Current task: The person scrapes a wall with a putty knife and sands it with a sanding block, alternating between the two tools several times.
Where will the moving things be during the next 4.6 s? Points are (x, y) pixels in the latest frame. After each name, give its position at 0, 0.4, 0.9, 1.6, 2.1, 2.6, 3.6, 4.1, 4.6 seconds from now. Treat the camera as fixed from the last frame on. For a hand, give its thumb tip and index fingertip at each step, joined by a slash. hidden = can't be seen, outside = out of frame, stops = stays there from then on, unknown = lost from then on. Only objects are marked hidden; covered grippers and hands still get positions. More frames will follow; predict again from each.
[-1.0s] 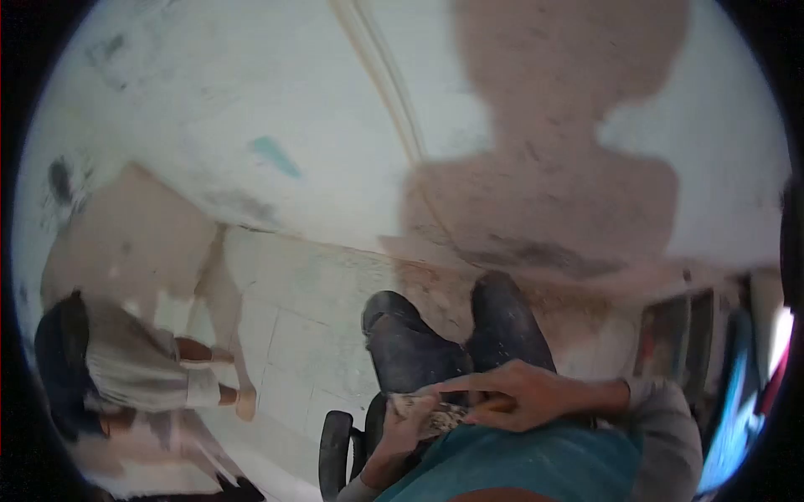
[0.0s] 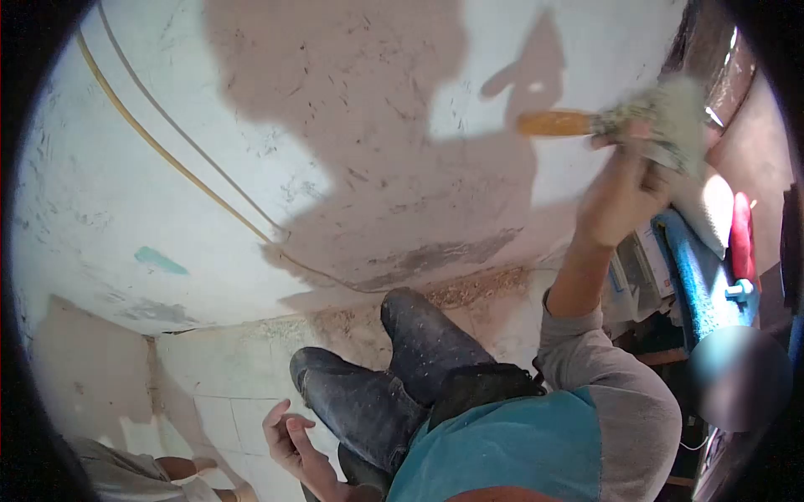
putty knife with orange handle: (628, 123) (672, 152) (555, 99) (614, 74) (669, 104) (674, 160) (618, 69) (411, 378) (403, 262)
folded piece of sandpaper: hidden (312, 448) (313, 447) (315, 440) (324, 443) (329, 451) (355, 417) (370, 397) (372, 285)
left hand: (291, 418)/(282, 402) (315, 419)/(287, 398) (322, 424)/(311, 407) (327, 416)/(310, 391) (339, 420)/(330, 401) (344, 427)/(343, 407) (343, 417)/(344, 403) (396, 379)/(375, 353) (371, 248)/(348, 242)
right hand: (628, 143)/(619, 135) (662, 132)/(657, 118) (554, 103)/(552, 97) (609, 71)/(610, 62) (694, 145)/(689, 132) (623, 113)/(621, 101) (609, 80)/(599, 69) (402, 399)/(410, 387) (431, 304)/(437, 262)

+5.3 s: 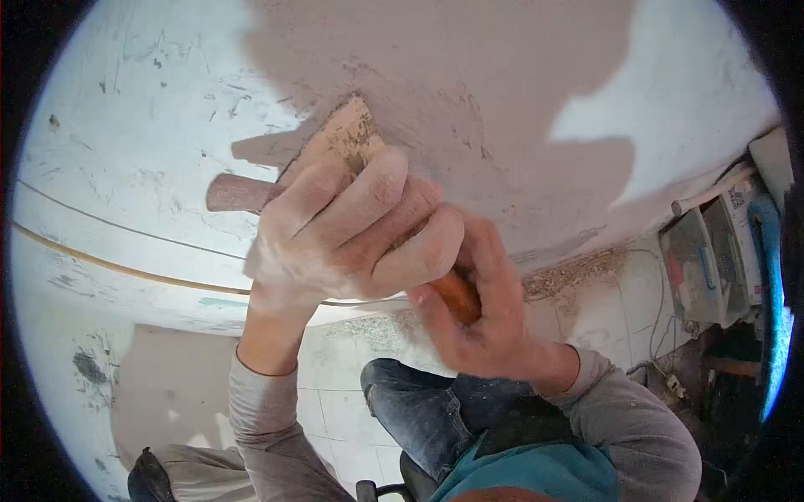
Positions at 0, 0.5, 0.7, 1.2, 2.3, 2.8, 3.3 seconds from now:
putty knife with orange handle: (359, 151) (359, 148) (353, 135) (373, 184) (388, 208) (339, 422) (361, 487)
folded piece of sandpaper: (249, 196) (266, 168) (267, 158) (256, 148) (260, 162) (284, 421) hidden
left hand: (432, 222)/(454, 212) (438, 195)/(405, 206) (426, 192)/(399, 205) (400, 203)/(392, 191) (398, 210)/(389, 198) (378, 389)/(340, 427) (346, 460)/(321, 484)
right hand: (423, 283)/(432, 208) (424, 288)/(417, 238) (425, 277)/(415, 230) (417, 272)/(406, 223) (410, 268)/(407, 220) (392, 429)/(363, 414) (375, 488)/(362, 475)

